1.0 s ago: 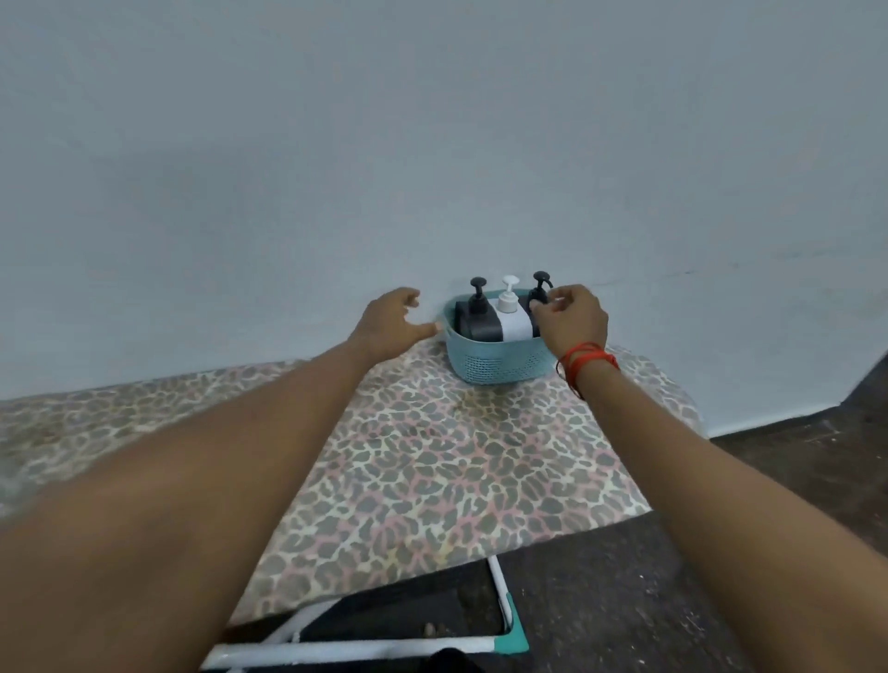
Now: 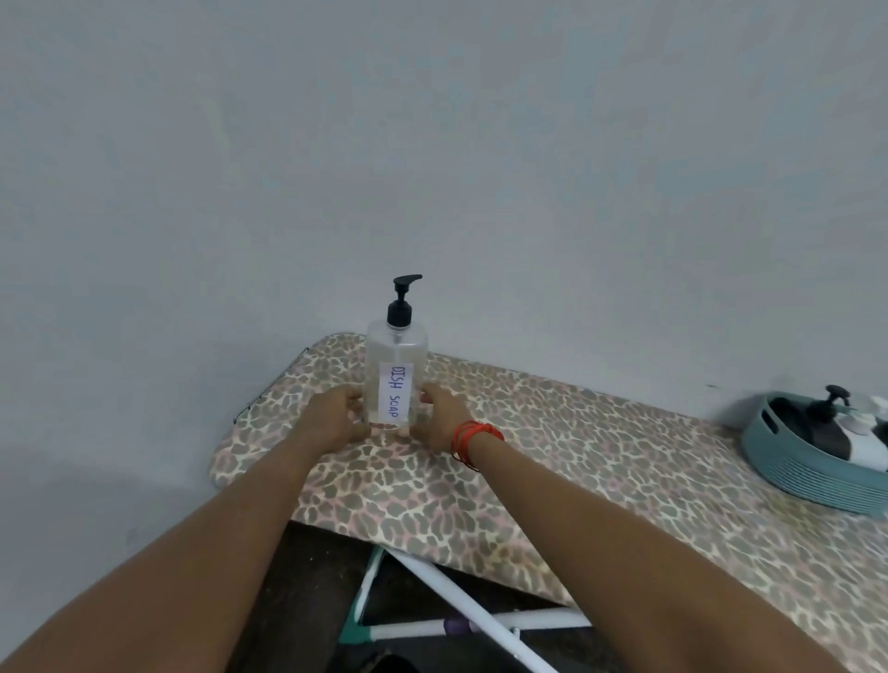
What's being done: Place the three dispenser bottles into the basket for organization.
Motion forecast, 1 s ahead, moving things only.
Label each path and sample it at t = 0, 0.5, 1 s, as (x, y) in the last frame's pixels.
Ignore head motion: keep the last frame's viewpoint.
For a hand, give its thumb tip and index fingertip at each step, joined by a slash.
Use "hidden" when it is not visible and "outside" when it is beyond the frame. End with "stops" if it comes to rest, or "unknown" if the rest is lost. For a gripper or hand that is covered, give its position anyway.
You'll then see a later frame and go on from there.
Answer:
clear dish soap pump bottle: (395, 364) (492, 360) (602, 374)
left hand: (370, 441)/(359, 397) (478, 424)/(466, 390) (575, 428)/(568, 399)
right hand: (410, 429)/(417, 387) (498, 417)/(505, 386) (605, 434)/(607, 403)

